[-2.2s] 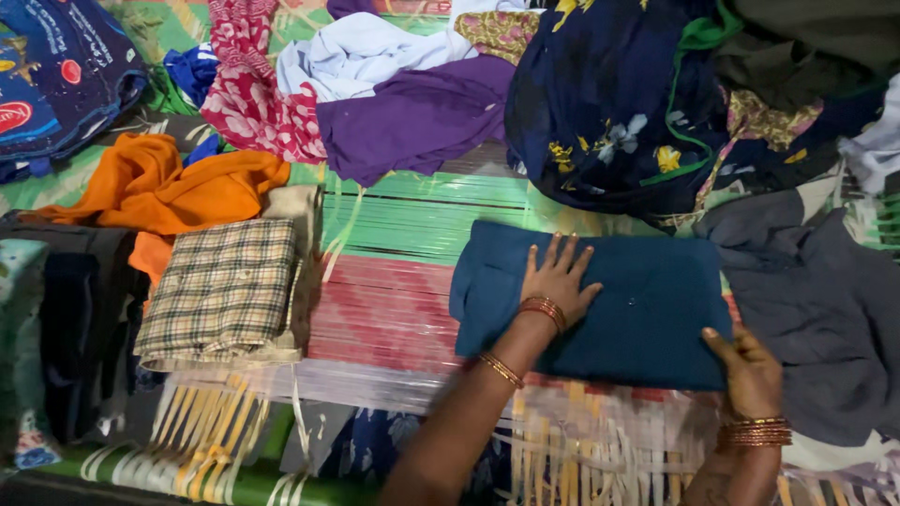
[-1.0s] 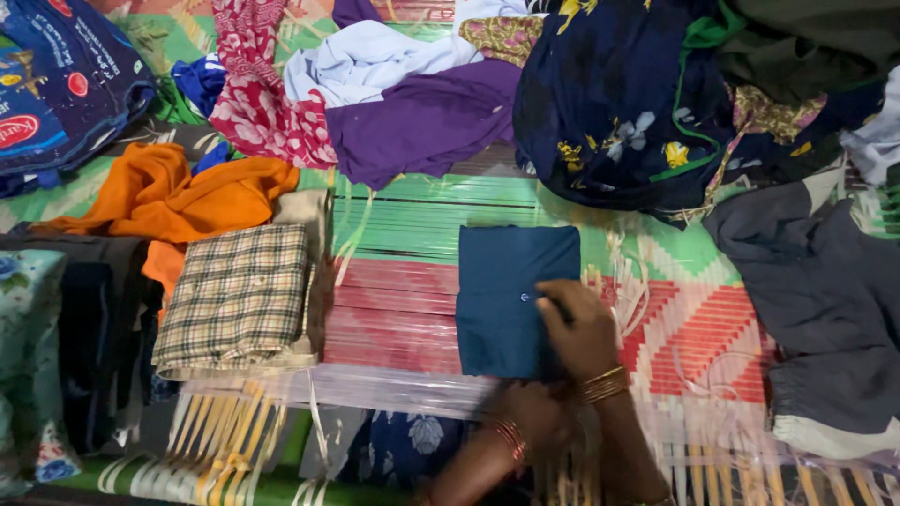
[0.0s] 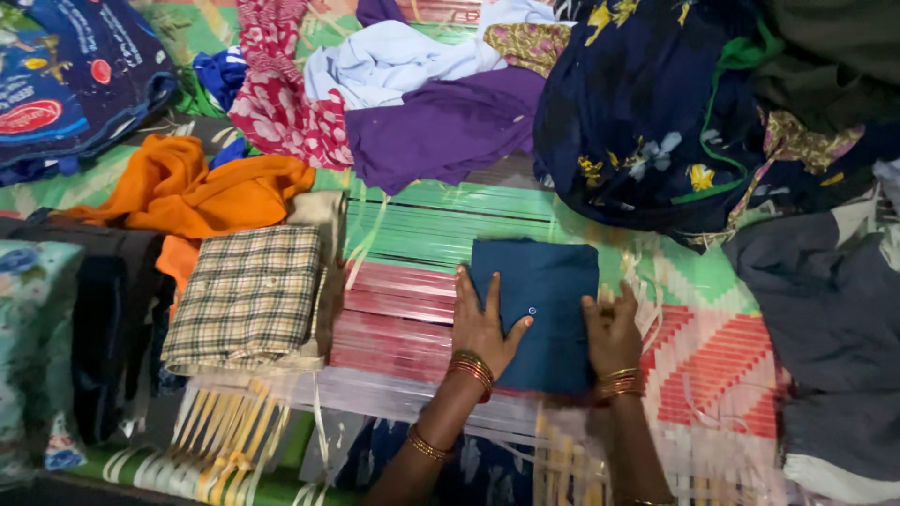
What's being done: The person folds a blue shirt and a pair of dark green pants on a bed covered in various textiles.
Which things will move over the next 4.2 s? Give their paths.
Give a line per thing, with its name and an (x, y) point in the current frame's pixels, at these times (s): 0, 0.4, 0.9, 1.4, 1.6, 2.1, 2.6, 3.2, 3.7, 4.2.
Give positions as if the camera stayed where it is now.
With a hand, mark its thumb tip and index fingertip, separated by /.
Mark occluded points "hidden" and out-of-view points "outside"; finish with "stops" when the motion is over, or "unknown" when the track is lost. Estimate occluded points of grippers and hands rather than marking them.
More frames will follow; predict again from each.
blue collared shirt: (534, 312) (541, 321) (546, 327) (253, 230) (148, 230) (230, 272) stops
left hand: (530, 316)/(492, 270) (514, 304)/(481, 259) (508, 332)/(516, 307) (264, 270)/(248, 254) (136, 253)/(96, 230) (322, 259)/(280, 249) (348, 284)/(312, 241) (327, 289)/(276, 245) (541, 352)/(532, 293) (545, 341)/(534, 297)
right hand: (588, 306)/(629, 285) (566, 338)/(587, 294) (615, 339)/(608, 294) (560, 326)/(550, 315) (570, 325)/(557, 315) (573, 324)/(563, 318) (576, 318)/(567, 312) (570, 324)/(562, 317) (682, 319)/(686, 310) (765, 367)/(836, 367)

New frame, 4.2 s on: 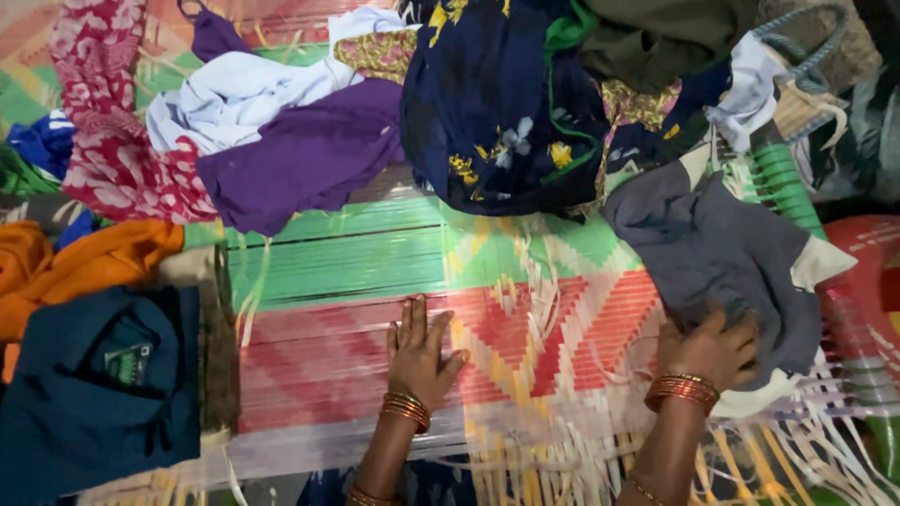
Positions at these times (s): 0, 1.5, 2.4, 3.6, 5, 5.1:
dark green pants: (658, 35) (646, 60) (452, 285) (463, 291) (496, 292) (487, 302)
bright green cloth: (568, 31) (525, 85) (453, 202) (453, 202) (444, 161) (351, 143)
left hand: (466, 354)/(447, 312) (469, 350)/(451, 309) (288, 311)/(287, 303) (378, 335)/(378, 327) (359, 133)/(360, 147) (232, 116)/(243, 134)
right hand: (663, 323)/(715, 309) (605, 191)/(592, 187) (537, 300)/(549, 270) (528, 318)/(528, 305) (520, 327)/(521, 291) (522, 327)/(523, 290)

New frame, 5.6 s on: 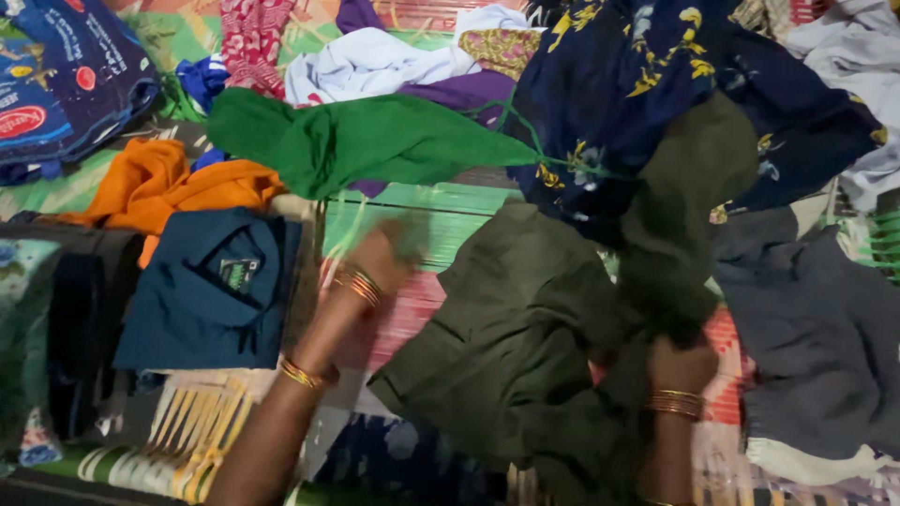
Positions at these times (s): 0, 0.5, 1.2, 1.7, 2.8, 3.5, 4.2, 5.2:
dark green pants: (562, 323) (559, 316) (527, 209) (521, 219) (522, 249) (521, 260) stops
left hand: (420, 249)/(405, 221) (467, 339)/(448, 289) (340, 181)/(327, 142) (469, 371)/(489, 339) (493, 413)/(479, 386) (560, 404)/(560, 357) (558, 401)/(557, 356) (556, 400)/(552, 354)
right hand: (662, 327)/(680, 319) (585, 302)/(617, 271) (635, 86)/(652, 81) (730, 258)/(722, 227) (687, 371)/(684, 354) (658, 324)/(676, 320) (666, 247)/(664, 252) (549, 328)/(556, 299)

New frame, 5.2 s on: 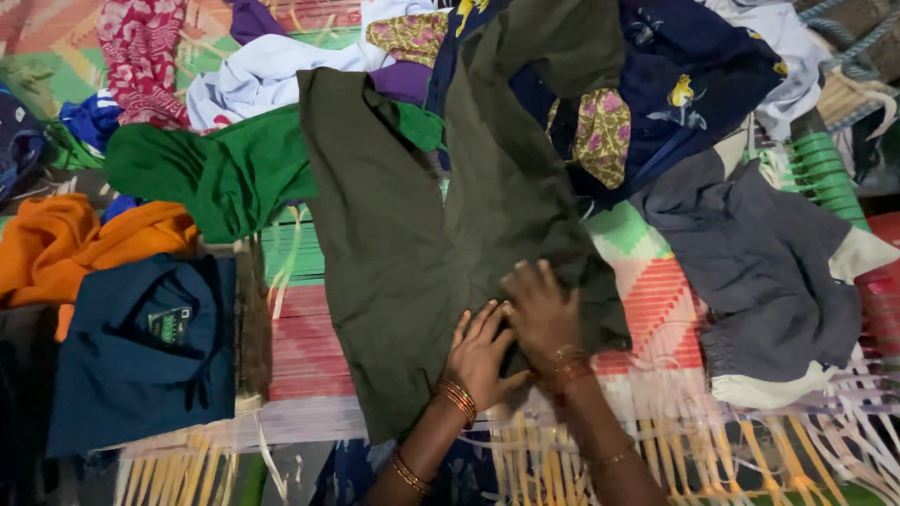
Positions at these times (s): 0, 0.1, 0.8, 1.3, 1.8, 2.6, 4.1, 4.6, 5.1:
dark green pants: (464, 246) (464, 246) (464, 246) (464, 246) (464, 246) (464, 246) (405, 236) (431, 256) (611, 270)
left hand: (526, 376)/(514, 332) (528, 375)/(512, 332) (535, 384)/(513, 315) (477, 332)/(442, 285) (367, 309)/(323, 287) (499, 379)/(499, 346) (451, 382)/(448, 376) (421, 392)/(419, 351) (506, 361)/(509, 351)
right hand: (508, 308)/(509, 277) (508, 302)/(511, 267) (614, 286)/(648, 264) (586, 283)/(616, 253) (591, 282)/(617, 257) (507, 313)/(511, 275) (464, 391)/(467, 357) (530, 401)/(506, 372) unknown

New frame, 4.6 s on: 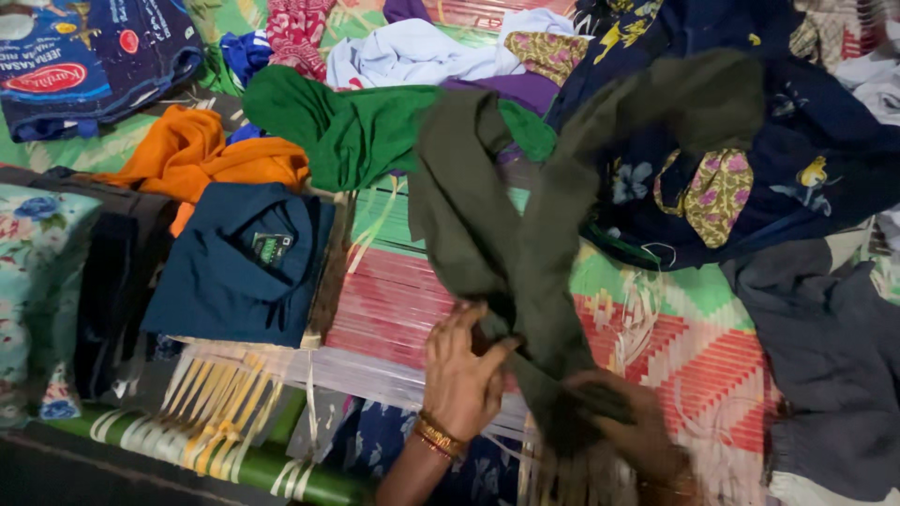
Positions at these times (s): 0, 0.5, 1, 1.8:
dark green pants: (532, 253) (708, 317) (742, 333) (740, 318)
left hand: (500, 374)/(511, 335) (575, 373)/(582, 365) (585, 341)/(601, 308) (696, 249)/(696, 243)

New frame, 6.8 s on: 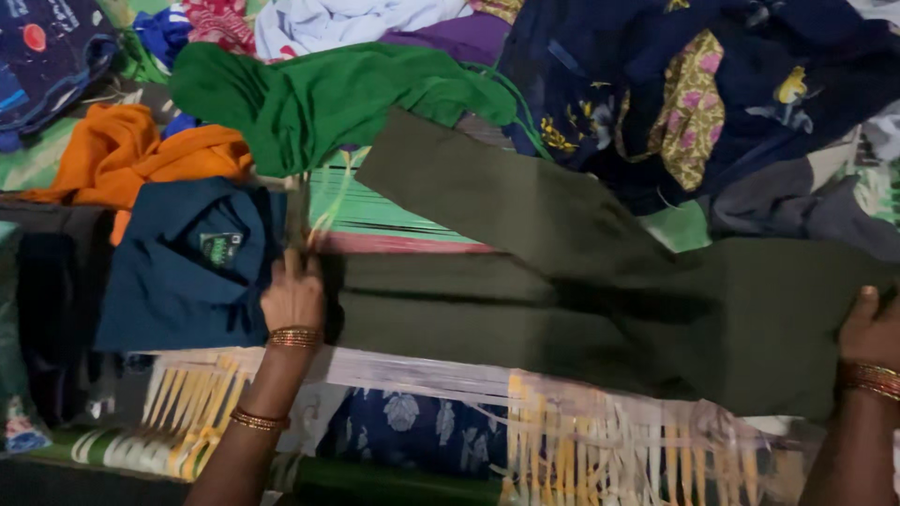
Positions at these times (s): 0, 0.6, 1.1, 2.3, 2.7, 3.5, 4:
dark green pants: (605, 295) (640, 288) (636, 288) (641, 291) (634, 289) (599, 276) (599, 276)
left hand: (305, 272)/(306, 254) (591, 278)/(611, 259) (609, 266)/(604, 269) (561, 267)/(573, 247) (496, 248)/(497, 239) (404, 296)/(368, 252) (408, 262)/(396, 209)
right hand: (870, 288)/(889, 288) (617, 392)/(616, 361) (680, 402)/(668, 383) (640, 411)/(643, 389) (549, 366)/(541, 344) (629, 310)/(650, 282) (660, 359)/(662, 331)

